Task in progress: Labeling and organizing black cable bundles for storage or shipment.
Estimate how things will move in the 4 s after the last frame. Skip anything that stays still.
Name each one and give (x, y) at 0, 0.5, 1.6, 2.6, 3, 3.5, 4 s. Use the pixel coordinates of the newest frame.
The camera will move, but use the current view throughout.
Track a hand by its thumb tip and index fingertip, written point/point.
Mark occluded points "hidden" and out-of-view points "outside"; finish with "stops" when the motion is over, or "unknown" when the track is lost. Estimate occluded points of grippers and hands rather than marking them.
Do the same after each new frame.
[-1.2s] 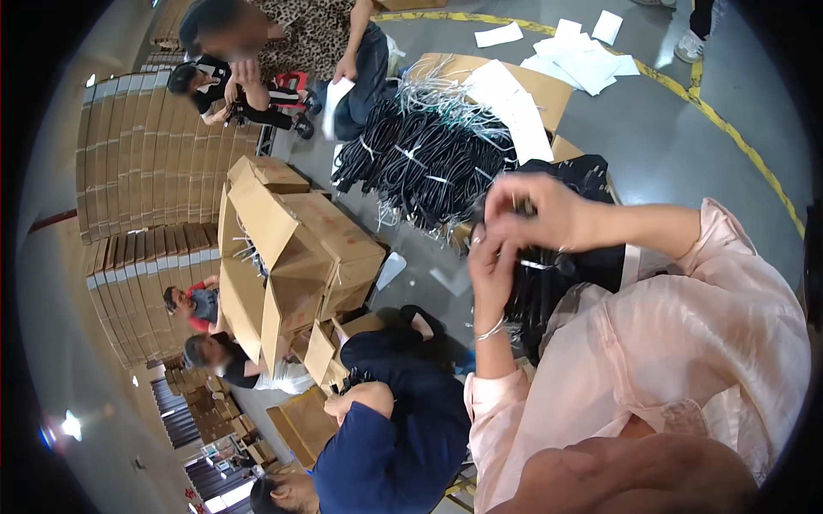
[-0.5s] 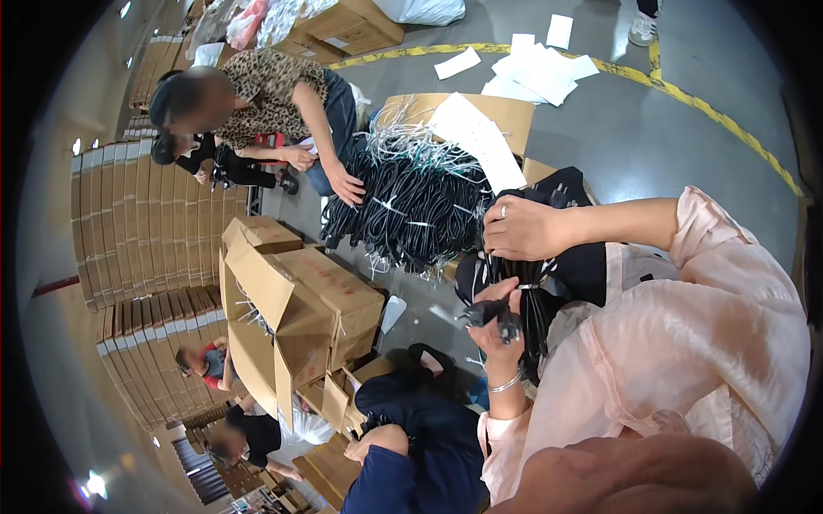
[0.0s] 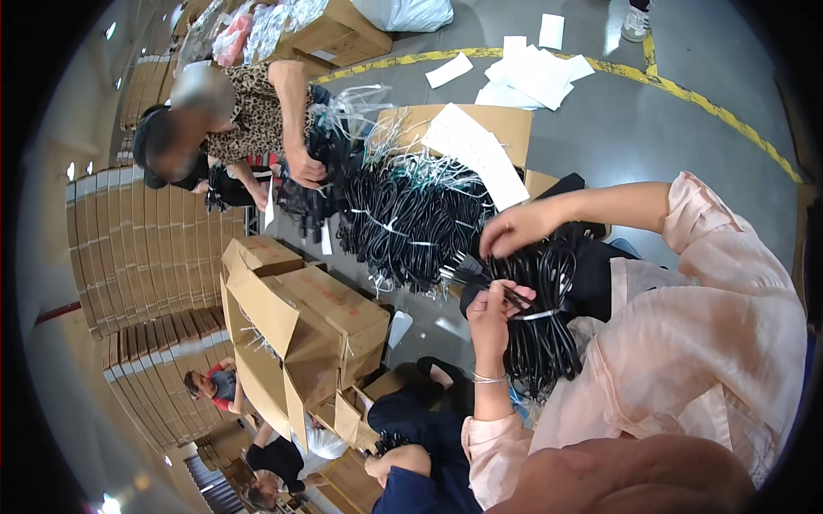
bunch of black power cord plug ends: (486, 283) (482, 273) (494, 260) (489, 257) (492, 259) (495, 257) (499, 255)
white label sheet: (498, 175) (500, 173) (542, 234) (553, 256) (559, 260) (565, 262) (569, 264)
left hand: (510, 290)/(523, 286) (487, 288)/(500, 269) (534, 257)/(523, 245) (536, 267)/(528, 254) (540, 269)/(533, 257) (542, 269)/(541, 256) (547, 271)/(544, 256)
right hand: (503, 247)/(492, 244) (512, 182)/(525, 181) (543, 250)/(534, 249) (548, 251)/(537, 252) (550, 255)/(541, 255) (557, 254)/(544, 254) (559, 252)/(551, 257)

